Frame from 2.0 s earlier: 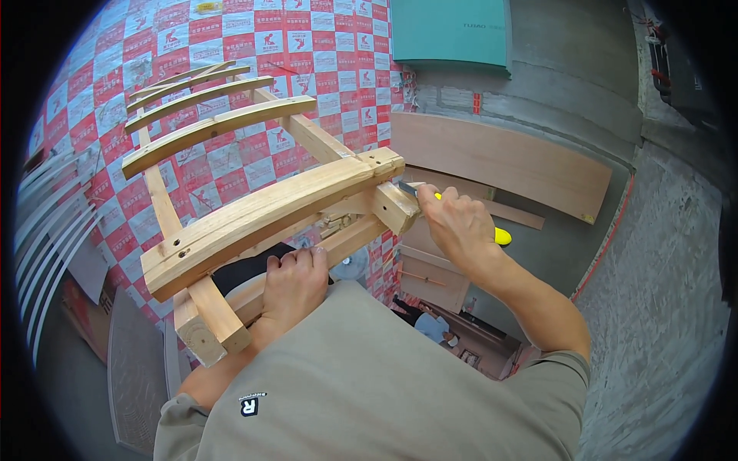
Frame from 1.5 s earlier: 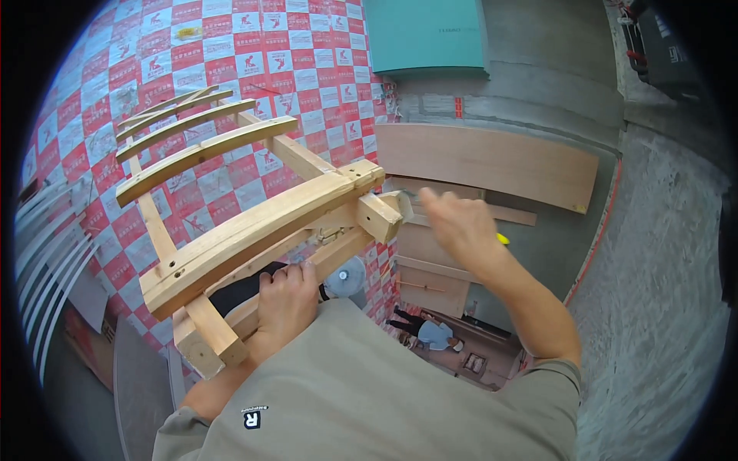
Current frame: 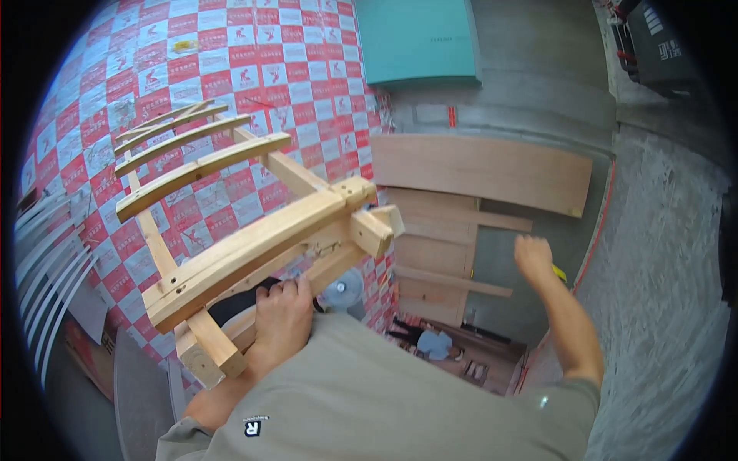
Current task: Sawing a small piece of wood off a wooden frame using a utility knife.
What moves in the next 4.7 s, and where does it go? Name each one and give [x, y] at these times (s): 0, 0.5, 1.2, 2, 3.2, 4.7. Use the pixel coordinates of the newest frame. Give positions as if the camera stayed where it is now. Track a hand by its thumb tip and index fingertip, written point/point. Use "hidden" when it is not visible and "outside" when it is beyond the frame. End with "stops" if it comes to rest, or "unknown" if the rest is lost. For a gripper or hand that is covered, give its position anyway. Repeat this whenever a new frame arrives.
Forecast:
yellow utility knife: [551, 267] [391, 275] [380, 276] [382, 269] [377, 260] [382, 246]
left hand: [296, 299]/[294, 290] [306, 295]/[297, 282] [398, 295]/[391, 299] [411, 285]/[405, 298] [389, 274]/[385, 294] [398, 251]/[394, 272]
right hand: [511, 237]/[510, 237] [399, 245]/[388, 234] [373, 238]/[361, 239] [363, 230]/[357, 235] [371, 232]/[361, 237] [378, 215]/[365, 220]

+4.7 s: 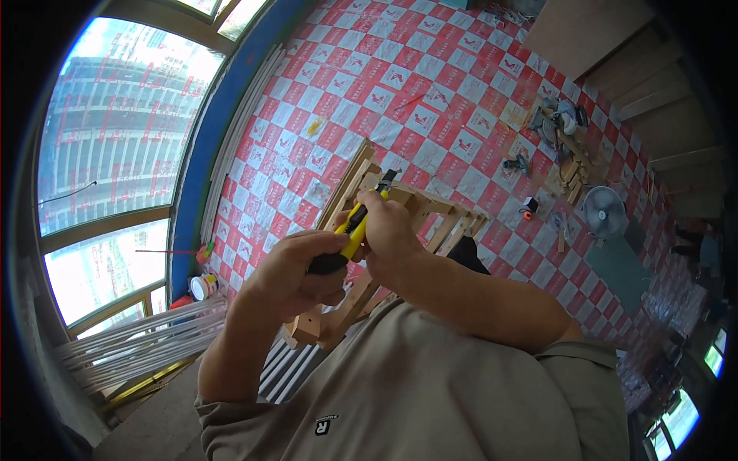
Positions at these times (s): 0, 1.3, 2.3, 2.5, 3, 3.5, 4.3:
yellow utility knife: [355, 226] [335, 246] [324, 252] [392, 245] [387, 238] [381, 244] [379, 233]
left hand: [335, 234]/[347, 253] [326, 264]/[337, 267] [325, 269]/[344, 287] [382, 262]/[395, 271] [386, 265]/[394, 270] [372, 266]/[379, 279] [377, 254]/[388, 269]
right hand: [359, 193]/[347, 207] [333, 220]/[321, 239] [321, 224]/[316, 242] [385, 218]/[374, 231] [382, 217]/[369, 223] [373, 219]/[365, 231] [374, 208]/[367, 218]

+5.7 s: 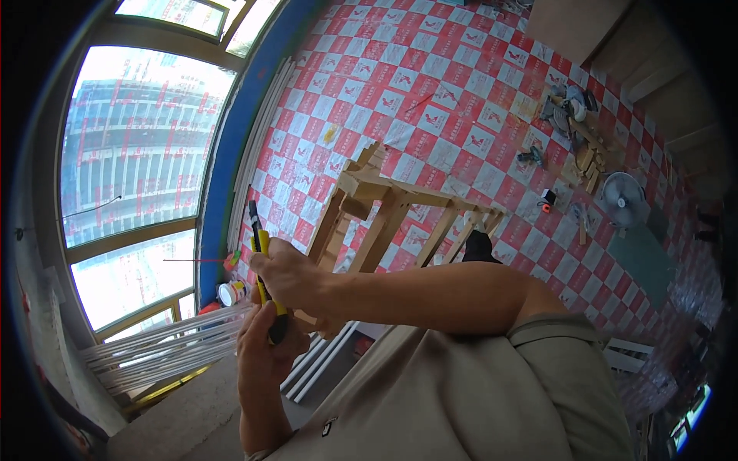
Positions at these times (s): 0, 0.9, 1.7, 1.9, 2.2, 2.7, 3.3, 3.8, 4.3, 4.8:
yellow utility knife: [265, 271] [391, 155] [505, 174] [507, 170] [468, 162] [413, 205] [421, 184] [418, 230] [395, 228] [348, 147]
left hand: [273, 299]/[296, 306] [372, 266]/[354, 263] [376, 193]/[368, 190] [430, 258]/[432, 254] [367, 268]/[351, 264] [376, 267]/[356, 269] [376, 267]/[357, 269] [374, 267]/[358, 270] [379, 267]/[361, 267] [380, 264]/[366, 262]
right hand: [256, 250]/[260, 262] [375, 165]/[378, 166] [488, 170]/[490, 170] [490, 160]/[495, 161] [450, 170]/[464, 161] [409, 212]/[406, 197] [408, 196]/[412, 180] [394, 221]/[397, 213] [363, 213]/[372, 213] [285, 117]/[293, 119]

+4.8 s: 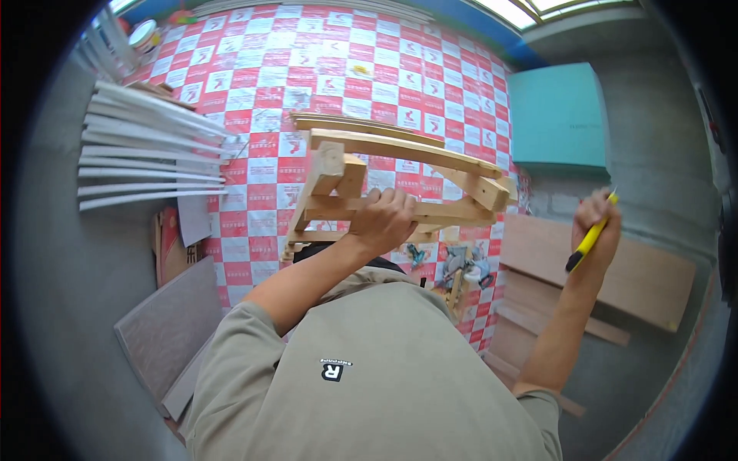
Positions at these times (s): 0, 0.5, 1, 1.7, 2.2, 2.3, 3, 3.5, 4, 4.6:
yellow utility knife: [593, 233] [447, 163] [379, 179] [377, 181] [365, 194] [365, 195] [365, 194] [416, 164] [367, 192] [374, 184]
left hand: [410, 219]/[404, 204] [417, 230]/[425, 208] [371, 188]/[410, 180] [354, 184]/[391, 180] [343, 181]/[376, 196] [342, 181]/[377, 197] [342, 180]/[377, 202] [406, 148]/[432, 185] [349, 176]/[381, 199] [354, 172]/[391, 189]
right hand: [610, 205]/[603, 201] [441, 170]/[434, 135] [399, 190]/[395, 174] [388, 199]/[380, 174] [366, 215]/[373, 180] [365, 214]/[373, 179] [371, 212]/[375, 180] [412, 189]/[422, 173] [368, 205]/[378, 188] [370, 195]/[380, 175]

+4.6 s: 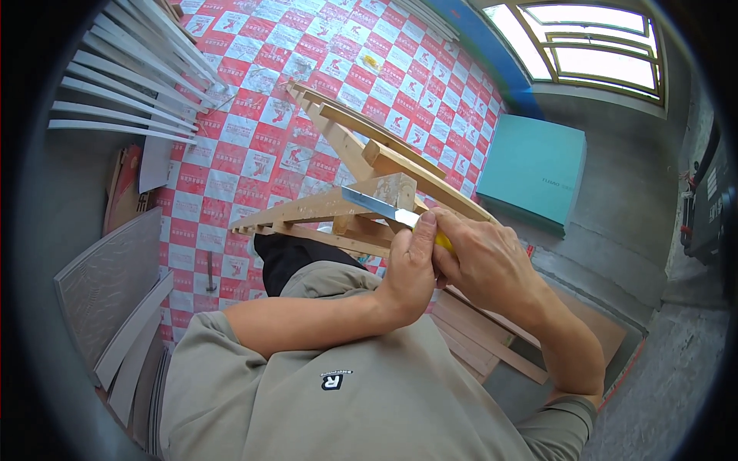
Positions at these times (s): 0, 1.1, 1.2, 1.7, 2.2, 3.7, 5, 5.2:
yellow utility knife: [436, 234] [438, 230] [442, 228] [449, 220] [494, 223] [431, 231] [447, 205] [440, 198]
left hand: [422, 216]/[447, 243] [423, 204]/[452, 238] [425, 203]/[455, 238] [438, 196]/[462, 244] [487, 197]/[500, 241] [425, 225]/[441, 244] [446, 205]/[455, 217] [446, 186]/[461, 204]
right hand: [433, 246]/[442, 227] [437, 237]/[445, 224] [443, 235]/[451, 222] [454, 231]/[457, 213] [495, 229]/[497, 220] [434, 245]/[436, 218] [450, 210]/[451, 193] [450, 198]/[452, 179]

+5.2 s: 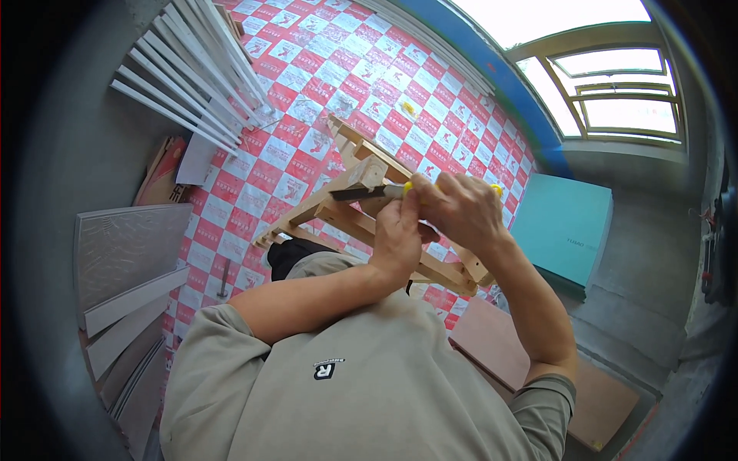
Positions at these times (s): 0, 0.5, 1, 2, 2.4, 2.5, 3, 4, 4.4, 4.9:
yellow utility knife: [417, 191] [407, 199] [410, 198] [405, 199] [406, 197] [411, 196] [489, 221] [386, 196] [396, 200] [397, 192]
left hand: [420, 175]/[441, 201] [402, 196]/[429, 213] [402, 193]/[430, 213] [392, 193]/[421, 220] [399, 191]/[423, 216] [410, 186]/[435, 211] [480, 231]/[478, 247] [382, 181]/[401, 214] [392, 185]/[414, 222] [392, 181]/[416, 220]
right hand: [429, 193]/[430, 173] [412, 210]/[408, 184] [414, 211]/[408, 182] [404, 216]/[403, 184] [408, 212]/[407, 184] [420, 206]/[420, 182] [488, 228]/[492, 224] [384, 213]/[391, 196] [392, 211]/[404, 202] [396, 206]/[411, 207]

